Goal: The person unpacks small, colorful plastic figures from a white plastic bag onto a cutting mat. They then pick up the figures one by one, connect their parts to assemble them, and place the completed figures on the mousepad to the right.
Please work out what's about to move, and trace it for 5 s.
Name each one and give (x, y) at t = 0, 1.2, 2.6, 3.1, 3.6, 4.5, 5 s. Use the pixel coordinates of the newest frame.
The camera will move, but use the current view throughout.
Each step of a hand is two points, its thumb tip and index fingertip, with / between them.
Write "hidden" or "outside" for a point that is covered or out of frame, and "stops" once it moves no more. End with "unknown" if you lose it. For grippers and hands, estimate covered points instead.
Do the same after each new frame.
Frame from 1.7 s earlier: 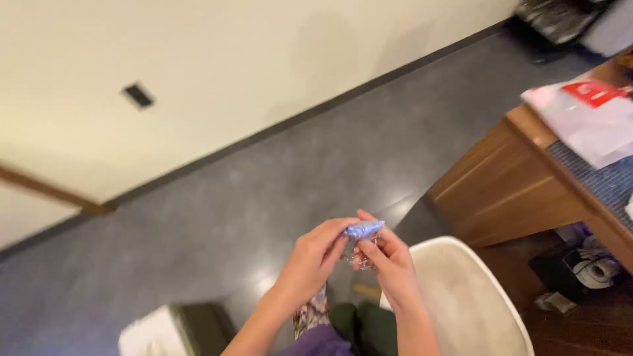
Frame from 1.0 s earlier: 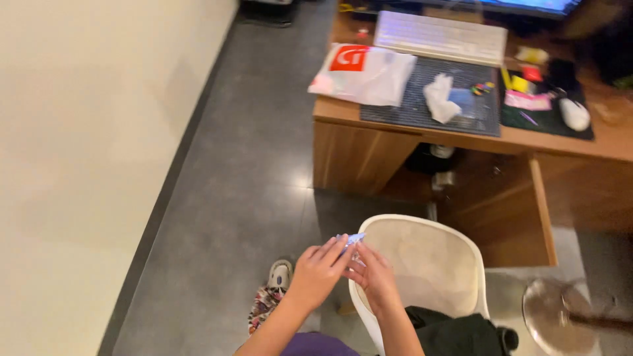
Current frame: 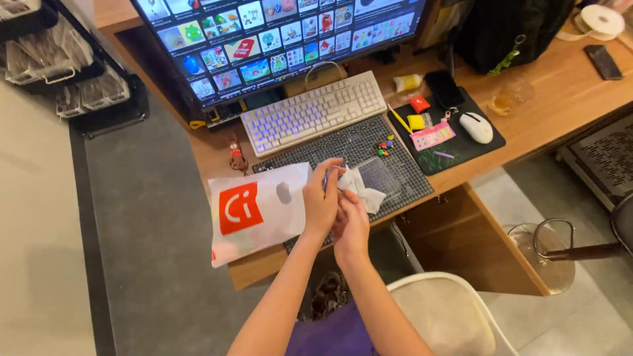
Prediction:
small packet of blue clay: (333, 182) (361, 167) hidden hidden hidden hidden hidden
white plastic bag with red logo: (259, 211) (256, 214) (257, 211) (271, 195) (285, 206) (291, 204) (291, 204)
small packet of yellow clay: (418, 122) (418, 122) (418, 122) (418, 122) (440, 107) (374, 140) (392, 144)
left hand: (334, 170)/(341, 161) (312, 196)/(296, 184) (260, 148)/(256, 149) (267, 136)/(266, 139) (291, 133)/(288, 135) (377, 112)/(375, 116) (398, 116)/(394, 119)
right hand: (341, 200)/(344, 194) (355, 150)/(341, 153) (278, 186)/(271, 194) (439, 117)/(442, 119) (455, 97)/(457, 97) (387, 111)/(382, 108) (400, 116)/(398, 119)

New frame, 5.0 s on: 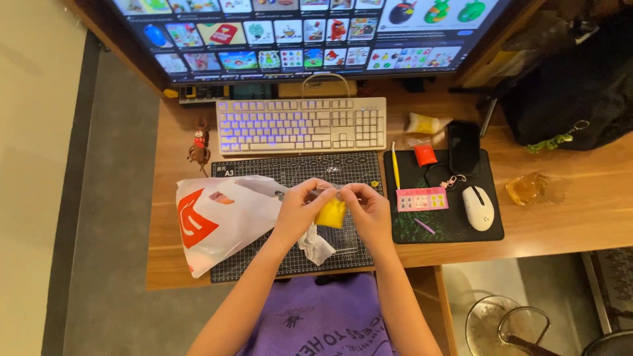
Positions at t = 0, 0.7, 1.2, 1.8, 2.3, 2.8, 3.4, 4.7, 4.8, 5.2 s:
white plastic bag with red logo: (224, 220) (224, 220) (224, 220) (224, 220) (224, 220) (224, 220) (201, 220) (193, 239) (195, 237) (202, 242)
small packet of yellow clay: (331, 211) (371, 207) (336, 219) (285, 245) (315, 217) (316, 195) hidden hidden hidden hidden
small packet of red clay: (424, 153) (424, 153) (407, 149) (313, 225) (317, 194) (302, 189) hidden hidden hidden hidden
crumpled white tissue: (315, 245) (315, 245) (315, 245) (315, 245) (315, 245) (315, 245) (315, 245) (311, 230) (310, 232) (293, 228)
left hand: (337, 190)/(336, 189) (370, 189)/(372, 197) (350, 176)/(349, 180) (310, 209)/(306, 209) (314, 194)/(316, 175) (288, 214)/(257, 185) (216, 223)/(210, 219) (249, 214)/(236, 196) (260, 213)/(252, 195) (266, 248)/(270, 238)
right hand: (342, 190)/(340, 192) (417, 161)/(415, 163) (399, 153)/(413, 146) (317, 205)/(312, 211) (328, 190)/(319, 191) (289, 196)/(291, 187) (225, 234)/(223, 227) (302, 249)/(293, 235) (301, 248)/(294, 239) (289, 215)/(279, 208)

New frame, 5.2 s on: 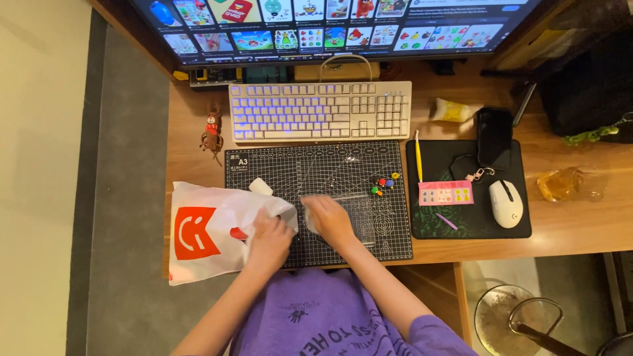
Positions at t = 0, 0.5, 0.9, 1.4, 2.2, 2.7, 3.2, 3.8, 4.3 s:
crumpled white tissue: (313, 220) (307, 189) stops
clear zip bag: (356, 220) (356, 220) (358, 230) (363, 223) (321, 238) (325, 239) (335, 216) (533, 238) (626, 247)
yellow sculpting tool: (418, 157) (418, 157) (418, 157) (418, 157) (432, 158) (364, 161) (397, 216) (586, 233) outside
left hand: (285, 240)/(289, 230) (315, 238)/(310, 227) (361, 240)/(351, 232) (364, 224)/(363, 216) (311, 236)/(313, 232) (316, 244)/(318, 233) (332, 231)/(335, 221) (557, 237)/(551, 241) (534, 243)/(535, 224)
right hand: (310, 208)/(299, 201) (373, 217)/(388, 215) (385, 223)/(380, 221) (442, 220)/(449, 212) (435, 141)/(436, 147) (359, 167)/(361, 161) (388, 186)/(373, 192) (563, 225)/(564, 224) outside

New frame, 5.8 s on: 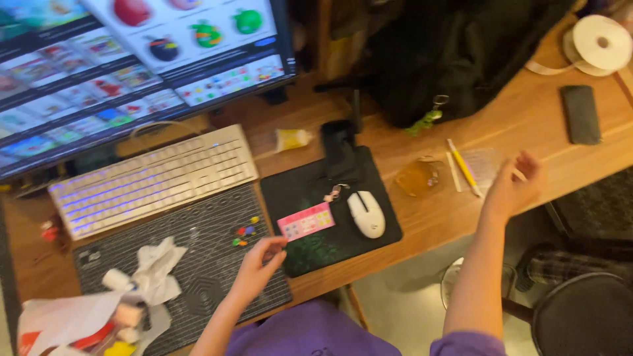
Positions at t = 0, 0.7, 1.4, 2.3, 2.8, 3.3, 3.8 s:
white plastic bag with red logo: (84, 326) (84, 326) (20, 350) outside outside (60, 331) (117, 305)
pink sticker card: (306, 222) (289, 228) outside outside outside outside (50, 335)
white glue bottle with blue cap: (118, 280) (118, 280) (118, 280) (118, 280) (139, 273) (446, 217) (456, 197)
left hand: (284, 254)/(289, 241) (151, 308)/(143, 299) outside outside outside (3, 334)/(3, 317) (112, 309)/(108, 298)
right hand: (508, 163)/(518, 154) (302, 234)/(308, 233) outside (16, 339)/(11, 332) (120, 287)/(127, 272) (431, 221)/(444, 220) (396, 227)/(414, 225)

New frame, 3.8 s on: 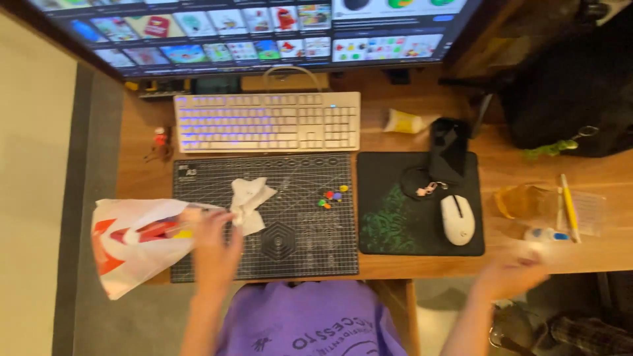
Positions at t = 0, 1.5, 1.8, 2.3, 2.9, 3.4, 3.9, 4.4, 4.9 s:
yellow bird figure: (343, 189) (343, 189) (343, 189) (343, 189) (340, 188) (364, 148) (358, 155) stops
left hand: (235, 227)/(235, 216) (297, 199)/(312, 183) (296, 195)/(313, 183) (300, 194)/(313, 183) (304, 193)/(313, 185) (308, 192)/(315, 184) stops
right hand: (499, 245)/(525, 249) (356, 189)/(346, 178) (355, 185)/(344, 177) (340, 197)/(337, 183) (341, 193)/(339, 184) (363, 151)/(369, 148) (374, 166)/(376, 165) (348, 194)/(346, 191) (367, 158)/(373, 150)

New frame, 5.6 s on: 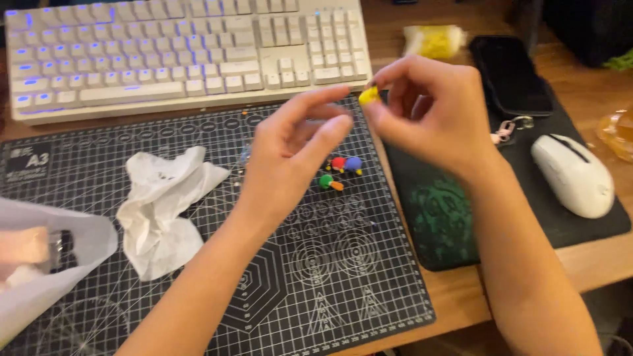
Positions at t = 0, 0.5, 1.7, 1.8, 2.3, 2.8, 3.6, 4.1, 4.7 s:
yellow bird figure: (369, 96) (366, 126) (371, 127) (369, 127) (371, 127) (367, 129) (364, 133) (367, 151) (354, 142)
left hand: (344, 125)/(348, 97) (352, 134)/(361, 107) (357, 141)/(363, 111) (355, 140)/(361, 110) (358, 142)/(366, 110) (353, 140)/(365, 108) (360, 155)/(355, 120) (367, 175)/(357, 144) (356, 161)/(342, 139)
right hand: (371, 106)/(377, 93) (360, 136)/(372, 119) (364, 132)/(375, 116) (368, 135)/(373, 117) (370, 130)/(374, 118) (369, 132)/(372, 121) (374, 138)/(369, 120) (386, 141)/(367, 134) (368, 154)/(356, 134)

